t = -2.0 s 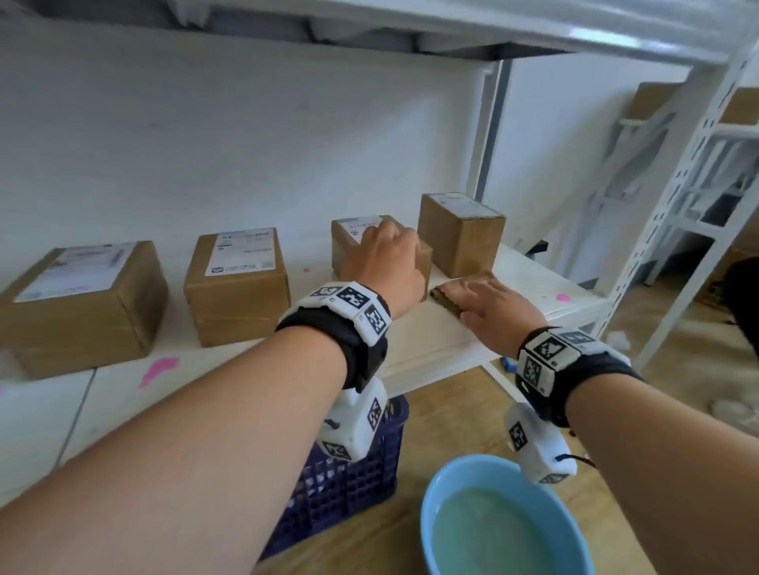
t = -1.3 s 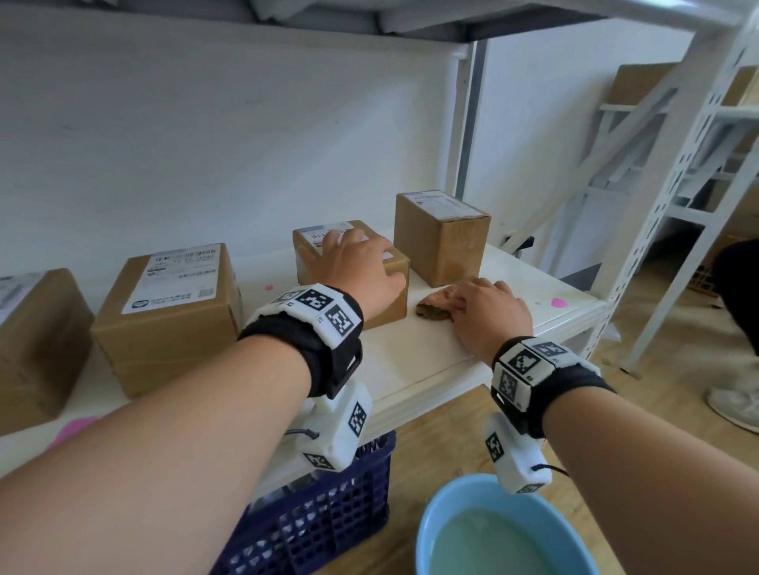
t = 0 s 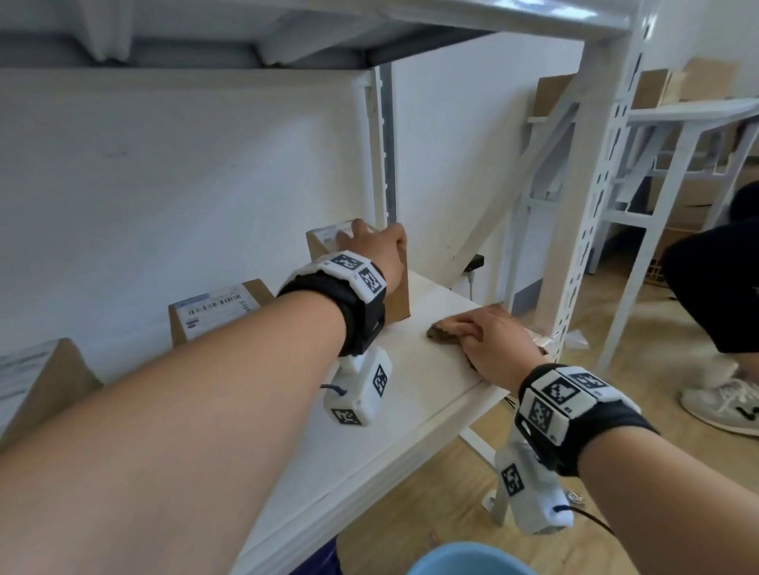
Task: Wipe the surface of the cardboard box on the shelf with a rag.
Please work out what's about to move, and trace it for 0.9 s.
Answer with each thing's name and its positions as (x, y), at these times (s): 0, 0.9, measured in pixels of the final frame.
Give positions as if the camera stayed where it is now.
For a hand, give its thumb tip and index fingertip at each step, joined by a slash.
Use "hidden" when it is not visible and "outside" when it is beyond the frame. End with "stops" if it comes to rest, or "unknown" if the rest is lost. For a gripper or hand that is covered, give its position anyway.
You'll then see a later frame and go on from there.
brown rag: (451, 332) (359, 358)
small cardboard box with red writing: (368, 275) (249, 267)
left hand: (393, 258)/(401, 250) (316, 233)/(291, 195)
right hand: (465, 331)/(444, 327) (339, 362)/(327, 360)

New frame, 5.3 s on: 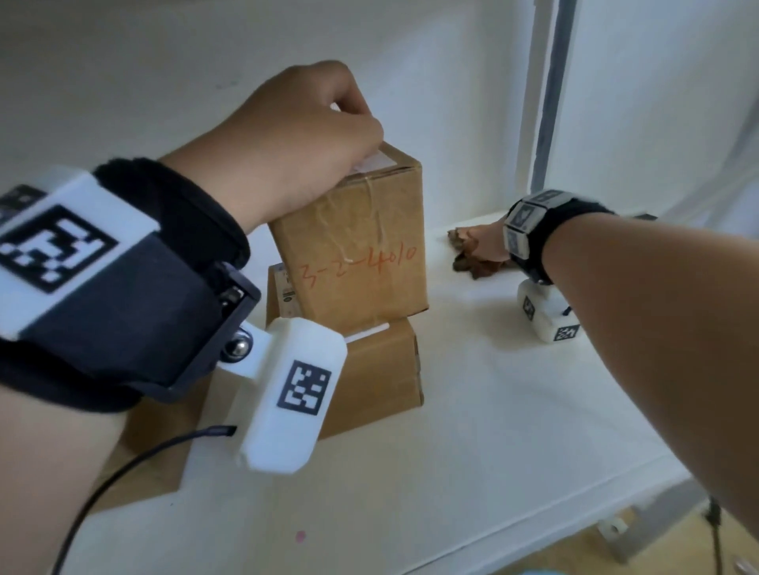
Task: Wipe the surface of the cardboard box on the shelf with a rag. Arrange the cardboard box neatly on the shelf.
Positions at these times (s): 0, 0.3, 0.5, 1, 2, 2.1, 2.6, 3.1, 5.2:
brown rag: hidden (529, 277) (561, 314) (499, 351) (546, 378) (559, 396) (497, 411) stops
small cardboard box with red writing: (352, 241) (351, 236) (361, 238) (367, 236) (361, 242) (360, 238) (355, 224) (360, 216) (516, 237)
small cardboard box with white label: (362, 373) (362, 373) (362, 373) (362, 373) (362, 373) (362, 373) (362, 373) (362, 373) (264, 287)
left hand: (362, 120)/(377, 119) (364, 116)/(376, 116) (369, 120)/(381, 117) (374, 115)/(381, 115) (394, 131)/(373, 126) (373, 131)/(352, 126) (305, 152)/(281, 150) (320, 160)/(329, 159) (218, 273)/(235, 269)

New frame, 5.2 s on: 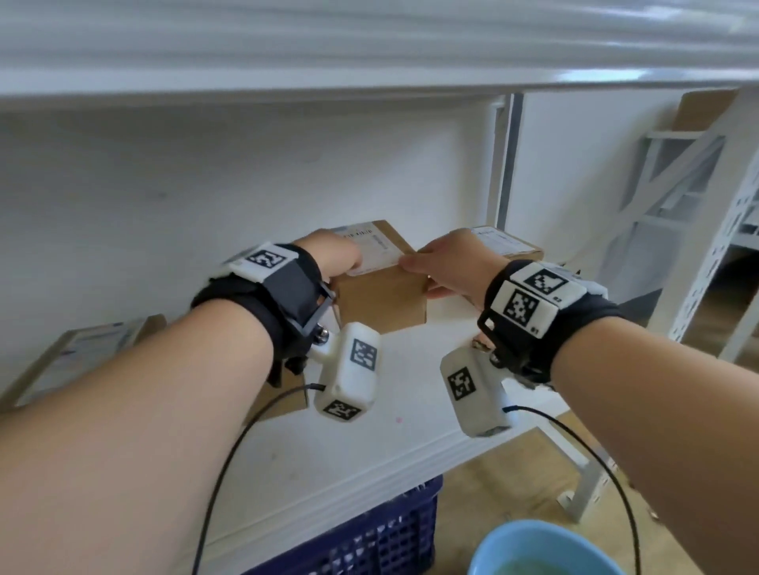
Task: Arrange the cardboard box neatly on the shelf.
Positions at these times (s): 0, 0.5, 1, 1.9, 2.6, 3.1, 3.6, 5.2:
brown rag: (484, 347) (490, 350) (496, 352) (444, 389) (389, 429) (344, 383) (375, 322) (324, 336)
small cardboard box with white label: (379, 275) (240, 285) (247, 287) (246, 292) (246, 293) (243, 291) (249, 286) (252, 289)
left hand: (356, 266)/(355, 267) (230, 257)/(233, 266) (237, 242)/(233, 253) (235, 247)/(229, 260) (236, 240)/(235, 256) (237, 252)/(224, 255) (246, 241)/(237, 239) (244, 250)/(237, 241)
right hand: (400, 258)/(410, 269) (286, 258)/(290, 269) (482, 334)/(479, 327) (436, 396)/(418, 361) (394, 429)/(359, 406) (351, 395)/(326, 371) (374, 329)/(367, 313) (323, 336)/(323, 345)

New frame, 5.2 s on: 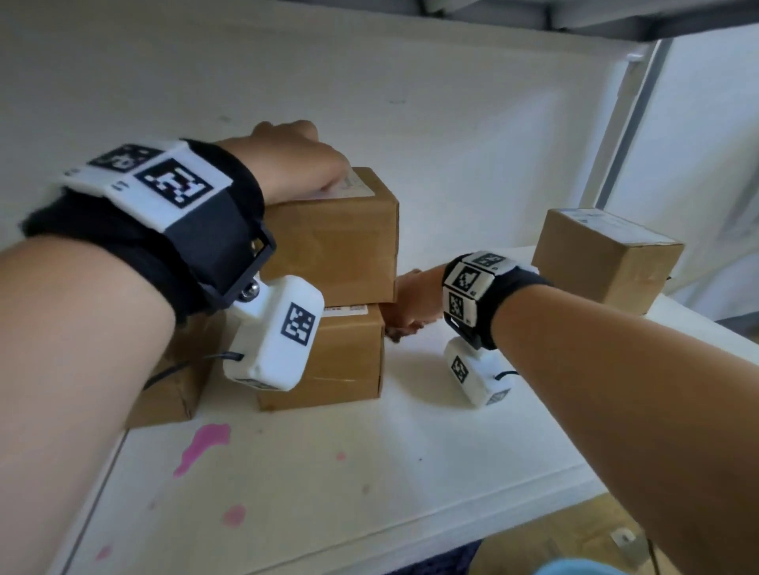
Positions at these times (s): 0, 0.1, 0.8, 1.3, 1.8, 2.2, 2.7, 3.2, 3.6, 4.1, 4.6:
brown rag: (406, 311) (402, 299) (409, 357) (416, 415) (591, 411) (379, 512) (501, 425) (481, 406) (499, 394) stops
small cardboard box with white label: (332, 237) (331, 238) (331, 234) (333, 235) (330, 241) (317, 241) (311, 241) (316, 238) (316, 224) (460, 193) (508, 252)
left hand: (324, 187)/(313, 178) (326, 187)/(313, 178) (313, 178)/(302, 164) (332, 172)/(314, 174) (327, 171)/(320, 217) (317, 176)/(320, 181) (313, 177)/(316, 179) (311, 185)/(310, 184) (271, 189)/(279, 207) (399, 178)/(396, 188) (477, 250)/(466, 245)

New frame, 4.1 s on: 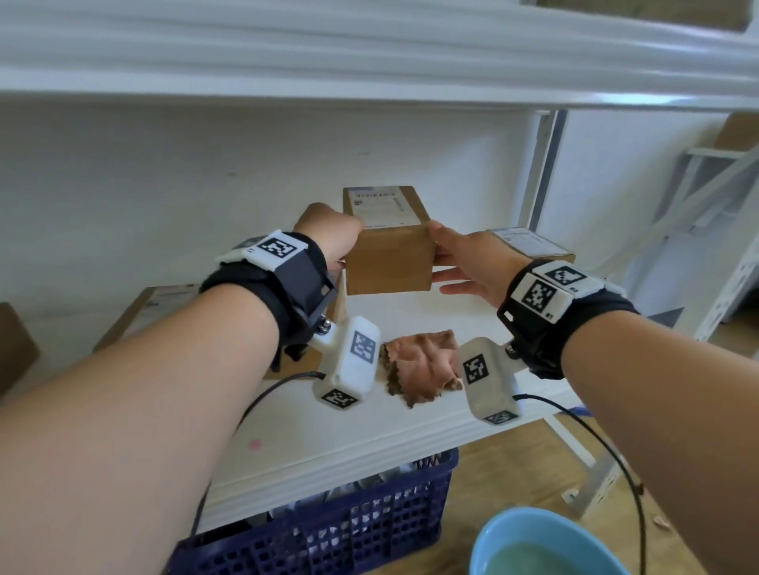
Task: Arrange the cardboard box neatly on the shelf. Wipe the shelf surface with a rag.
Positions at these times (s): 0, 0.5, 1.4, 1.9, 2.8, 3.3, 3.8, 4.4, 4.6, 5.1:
brown rag: (422, 365) (422, 365) (422, 365) (422, 365) (422, 365) (422, 365) (422, 365) (383, 378) (241, 405) (302, 379)
small cardboard box with white label: (387, 238) (434, 269) (444, 282) (441, 291) stops
taped cardboard box with white label: (311, 344) (311, 344) (311, 344) (310, 319) (335, 276) (434, 224) (443, 237) stops
wide cardboard box with white label: (148, 315) (148, 315) (148, 315) (148, 315) (148, 315) (148, 315) (148, 315) (157, 348) (154, 348) (171, 346)
left hand: (356, 224)/(357, 229) (421, 267)/(416, 262) (420, 263)/(413, 262) (308, 271)/(299, 283) (367, 265)/(326, 246) (437, 195)/(414, 211) (336, 209)/(333, 227) (164, 323)/(178, 307) (152, 333)/(167, 315) (226, 338)/(178, 308)
right hand: (428, 222)/(422, 250) (471, 254)/(471, 274) (478, 253)/(485, 270) (435, 286)/(430, 281) (389, 301)/(376, 289) (472, 224)/(462, 230) (488, 271)/(481, 286) (390, 356)/(378, 361) (257, 395)/(226, 390) (313, 377)/(294, 385)

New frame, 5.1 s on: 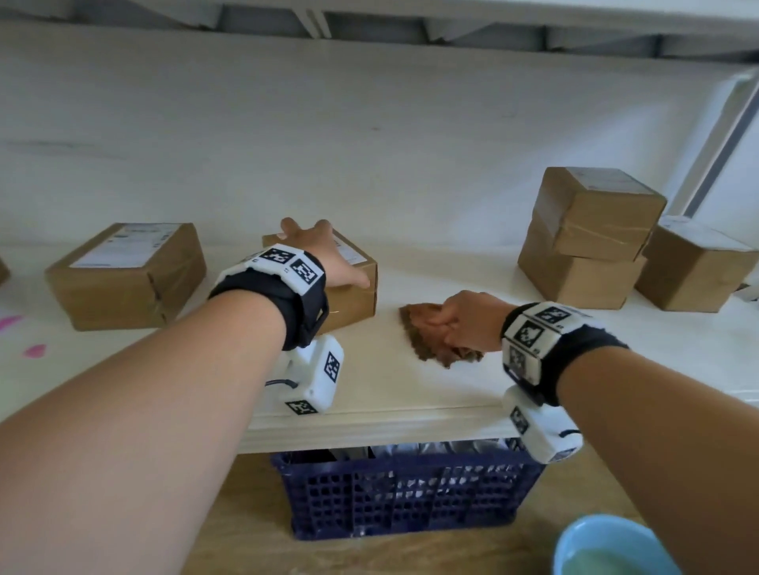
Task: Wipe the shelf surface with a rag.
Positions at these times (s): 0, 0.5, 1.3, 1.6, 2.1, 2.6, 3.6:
brown rag: (439, 333) (421, 338) (451, 353) (450, 351) (444, 340) stops
wide cardboard box with white label: (326, 281) (328, 279) (334, 274) (329, 264) (170, 220) (115, 169) (80, 200)
left hand: (374, 282)/(328, 248) (391, 271)/(336, 242) (388, 262)/(341, 249) (372, 257)/(336, 227) (205, 186)/(171, 188) (125, 108)/(73, 89) (147, 181)/(110, 164)
right hand: (443, 334)/(422, 339) (419, 342)/(399, 318) (456, 364)/(424, 341) (455, 362)/(426, 341) (456, 344)/(422, 336) (458, 339)/(425, 336) (445, 339)/(417, 337)

